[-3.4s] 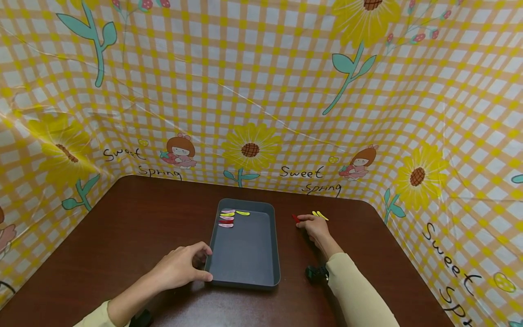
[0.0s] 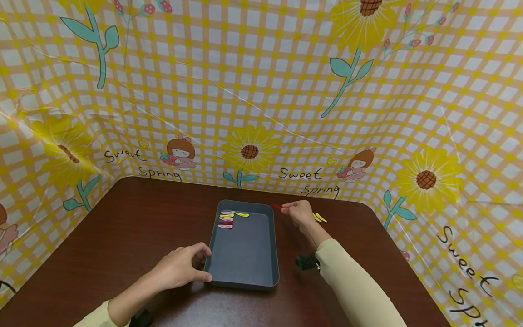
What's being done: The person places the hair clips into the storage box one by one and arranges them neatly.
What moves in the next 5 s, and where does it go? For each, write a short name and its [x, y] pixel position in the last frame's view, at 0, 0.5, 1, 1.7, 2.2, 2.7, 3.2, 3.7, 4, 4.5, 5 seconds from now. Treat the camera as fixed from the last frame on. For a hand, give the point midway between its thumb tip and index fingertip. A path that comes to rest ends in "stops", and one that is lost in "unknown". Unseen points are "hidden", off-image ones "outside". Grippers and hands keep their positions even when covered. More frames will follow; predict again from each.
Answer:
red hair clip: [277, 207] [267, 205] [257, 205] [249, 209] [244, 212] [241, 214] stops
right hand: [296, 208] [284, 205] [275, 205] [267, 207] [262, 211] [260, 214] stops

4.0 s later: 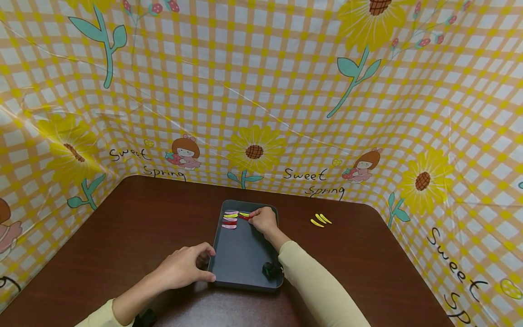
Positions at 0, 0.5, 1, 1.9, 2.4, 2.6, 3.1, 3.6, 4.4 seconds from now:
right hand: [263, 218] [264, 218] [262, 215] [272, 209] [284, 209] [289, 211] [300, 214] [310, 216] [325, 222]

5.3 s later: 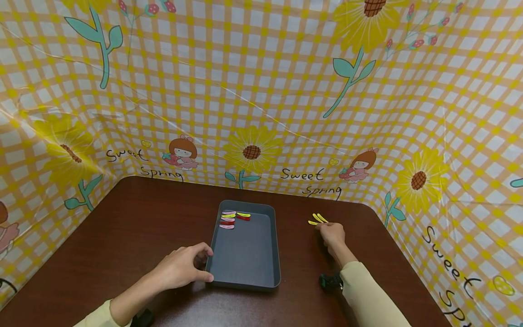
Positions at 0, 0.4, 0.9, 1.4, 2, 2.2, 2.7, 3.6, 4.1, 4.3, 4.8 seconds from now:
yellow hair clip: [313, 223] [314, 222] [313, 222] [312, 223] [312, 224] [311, 224] [309, 223] [294, 212] [281, 209] [276, 208] [263, 206]
right hand: [329, 227] [329, 224] [327, 223] [327, 224] [327, 226] [328, 226] [325, 224] [312, 213] [299, 209] [294, 209] [280, 208]

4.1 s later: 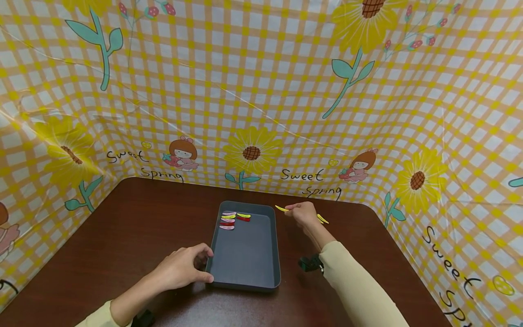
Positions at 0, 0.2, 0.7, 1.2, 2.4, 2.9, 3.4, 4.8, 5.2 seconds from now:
yellow hair clip: [281, 209] [276, 208] [262, 207] [252, 211] [243, 222] stops
right hand: [299, 210] [294, 209] [280, 208] [269, 212] [261, 222] [260, 222] [260, 222] [282, 211] [293, 211]

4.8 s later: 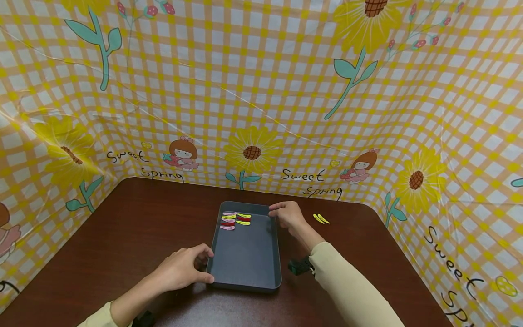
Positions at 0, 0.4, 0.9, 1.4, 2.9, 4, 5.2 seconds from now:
right hand: [283, 211] [294, 211] [306, 212] [317, 214] [328, 219] [332, 219] [335, 221]

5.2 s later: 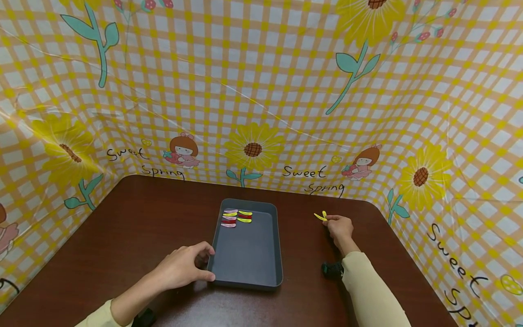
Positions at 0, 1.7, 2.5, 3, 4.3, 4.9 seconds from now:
yellow hair clip: [320, 217] [315, 214] [299, 208] [288, 205] [258, 208] [247, 214]
right hand: [337, 219] [332, 215] [317, 208] [306, 206] [276, 209] [266, 215]

